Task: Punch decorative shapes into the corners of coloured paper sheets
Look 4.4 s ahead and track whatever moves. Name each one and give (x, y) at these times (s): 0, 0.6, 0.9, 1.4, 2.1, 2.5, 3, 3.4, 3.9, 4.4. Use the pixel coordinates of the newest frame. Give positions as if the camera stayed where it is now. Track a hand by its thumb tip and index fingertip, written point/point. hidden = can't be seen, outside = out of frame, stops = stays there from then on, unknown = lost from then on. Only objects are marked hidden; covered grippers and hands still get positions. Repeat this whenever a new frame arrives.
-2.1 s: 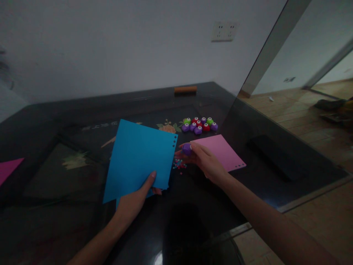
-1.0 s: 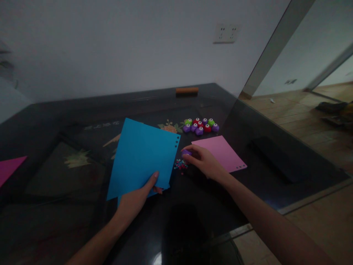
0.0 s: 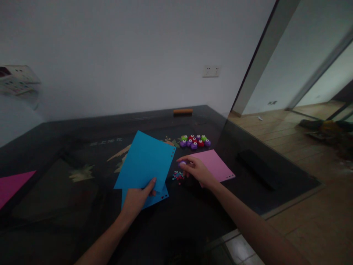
blue paper sheet: (146, 163) (150, 161) (151, 163) (151, 162) (150, 161) (157, 160) (166, 165) (168, 162) (174, 162) (207, 153)
purple craft punch: (183, 164) (203, 143) (211, 129) (208, 133) (205, 135) stops
left hand: (157, 178)/(153, 195) (157, 178)/(152, 195) (159, 180)/(153, 198) (159, 178)/(153, 197) (158, 179)/(153, 196) (157, 178)/(150, 189) (162, 183)/(157, 187) (156, 176)/(151, 183) (160, 174)/(156, 174) (193, 161)/(194, 161)
right hand: (180, 166)/(177, 162) (199, 145)/(201, 141) (209, 131)/(210, 129) (206, 135)/(207, 133) (206, 133)/(206, 133) (207, 141)/(203, 142) (188, 164)/(187, 159) (189, 167)/(188, 160) (191, 162)/(192, 161) (221, 154)/(222, 152)

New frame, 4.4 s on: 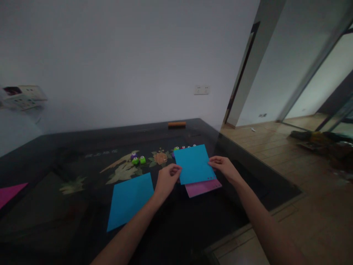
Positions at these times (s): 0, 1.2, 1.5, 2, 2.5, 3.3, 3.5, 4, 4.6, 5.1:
blue paper sheet: (194, 163) (199, 176) stops
left hand: (180, 171)/(181, 171) (190, 193)/(189, 180) (191, 192)/(190, 179) (191, 193)/(190, 180) (190, 189)/(190, 177) (122, 180)/(125, 175) (119, 182)/(124, 178) (121, 185)/(125, 180) (130, 193)/(127, 180) (130, 193)/(128, 179)
right hand: (207, 164)/(208, 162) (210, 170)/(210, 168) (212, 167)/(211, 164) (211, 167)/(210, 163) (212, 165)/(211, 164) (212, 162)/(214, 165) (213, 162)/(216, 164) (184, 158)/(187, 160) (144, 188)/(143, 173) (145, 188)/(145, 174)

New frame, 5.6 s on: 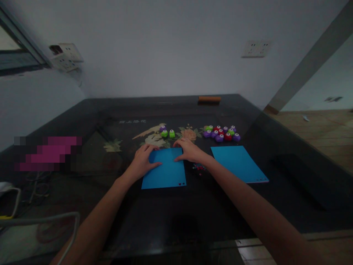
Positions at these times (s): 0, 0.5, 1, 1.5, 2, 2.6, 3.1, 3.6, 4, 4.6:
blue paper sheet: (164, 167) (165, 168) (162, 159) (164, 146) (164, 138) (177, 132) (209, 128) stops
left hand: (160, 162)/(159, 150) (157, 156)/(153, 149) (152, 151)/(152, 149) (153, 148)/(153, 145) (154, 149)/(154, 148) (152, 145)/(155, 152) (156, 151)/(158, 155) (160, 139)/(162, 137) (159, 132)/(160, 126) (163, 137)/(165, 131)
right hand: (175, 161)/(174, 148) (175, 160)/(176, 150) (174, 148)/(177, 148) (175, 147)/(181, 149) (176, 149)/(180, 150) (185, 148)/(190, 148) (205, 144)/(207, 140) stops

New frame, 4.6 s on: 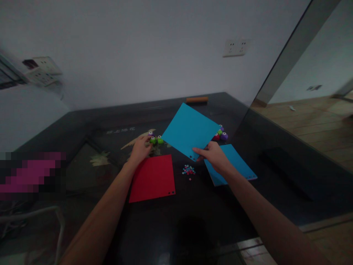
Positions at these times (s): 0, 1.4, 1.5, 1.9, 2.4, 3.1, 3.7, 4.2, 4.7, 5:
purple craft punch: (151, 135) (151, 135) (151, 135) (151, 135) (151, 135) (150, 135) (157, 147) (172, 162) (174, 164) (177, 166)
left hand: (152, 144)/(153, 138) (154, 144)/(153, 141) (153, 144)/(153, 140) (154, 145)/(153, 141) (155, 144)/(153, 141) (154, 137)/(152, 133) (164, 147)/(164, 147) (170, 159)/(174, 154) (175, 164)/(178, 159) (180, 167)/(181, 163)
right hand: (192, 149)/(192, 145) (190, 153)/(191, 150) (190, 153)/(191, 149) (190, 153)/(190, 149) (189, 153)/(190, 150) (190, 151)/(190, 147) (189, 155)/(191, 149) (189, 155)/(190, 149) (189, 156)/(190, 151) (191, 156)/(193, 157)

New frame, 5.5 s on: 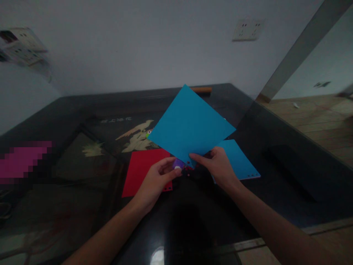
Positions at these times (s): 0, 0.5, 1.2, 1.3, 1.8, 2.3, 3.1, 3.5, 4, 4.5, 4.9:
blue paper sheet: (191, 127) (186, 129) (182, 141) (182, 146) (183, 150) stops
left hand: (182, 167)/(181, 160) (183, 169)/(181, 162) (183, 167)/(183, 165) (183, 168)/(183, 165) (184, 168)/(184, 164) (184, 167)/(184, 163) (184, 168)/(184, 165) (184, 167)/(184, 163) (183, 167)/(183, 166) stops
right hand: (189, 155)/(195, 162) (187, 158)/(190, 161) (184, 160)/(185, 160) (184, 160)/(187, 163) (184, 160)/(187, 164) (184, 159)/(187, 164) (184, 159)/(185, 162) (184, 160)/(186, 164) (183, 160)/(185, 163) (183, 161)/(187, 166) (183, 161)/(188, 167)

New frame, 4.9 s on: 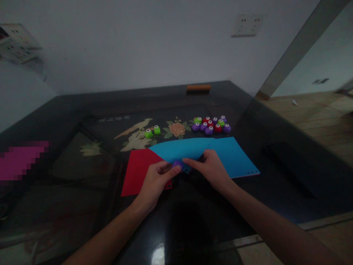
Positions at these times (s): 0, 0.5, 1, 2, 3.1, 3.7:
blue paper sheet: (183, 149) (183, 149) (185, 148) (194, 142) (201, 129) (242, 107)
purple craft punch: (178, 165) (178, 164) (180, 166) (183, 170) (179, 166) (182, 153)
left hand: (182, 166)/(182, 167) (183, 166)/(183, 165) (184, 168)/(184, 163) (182, 175)/(186, 157) (180, 170)/(184, 157) (184, 149)/(185, 145)
right hand: (182, 159)/(188, 165) (182, 159)/(188, 165) (185, 156)/(193, 162) (194, 148)/(197, 150) (201, 144)/(202, 134) (236, 122)/(236, 117)

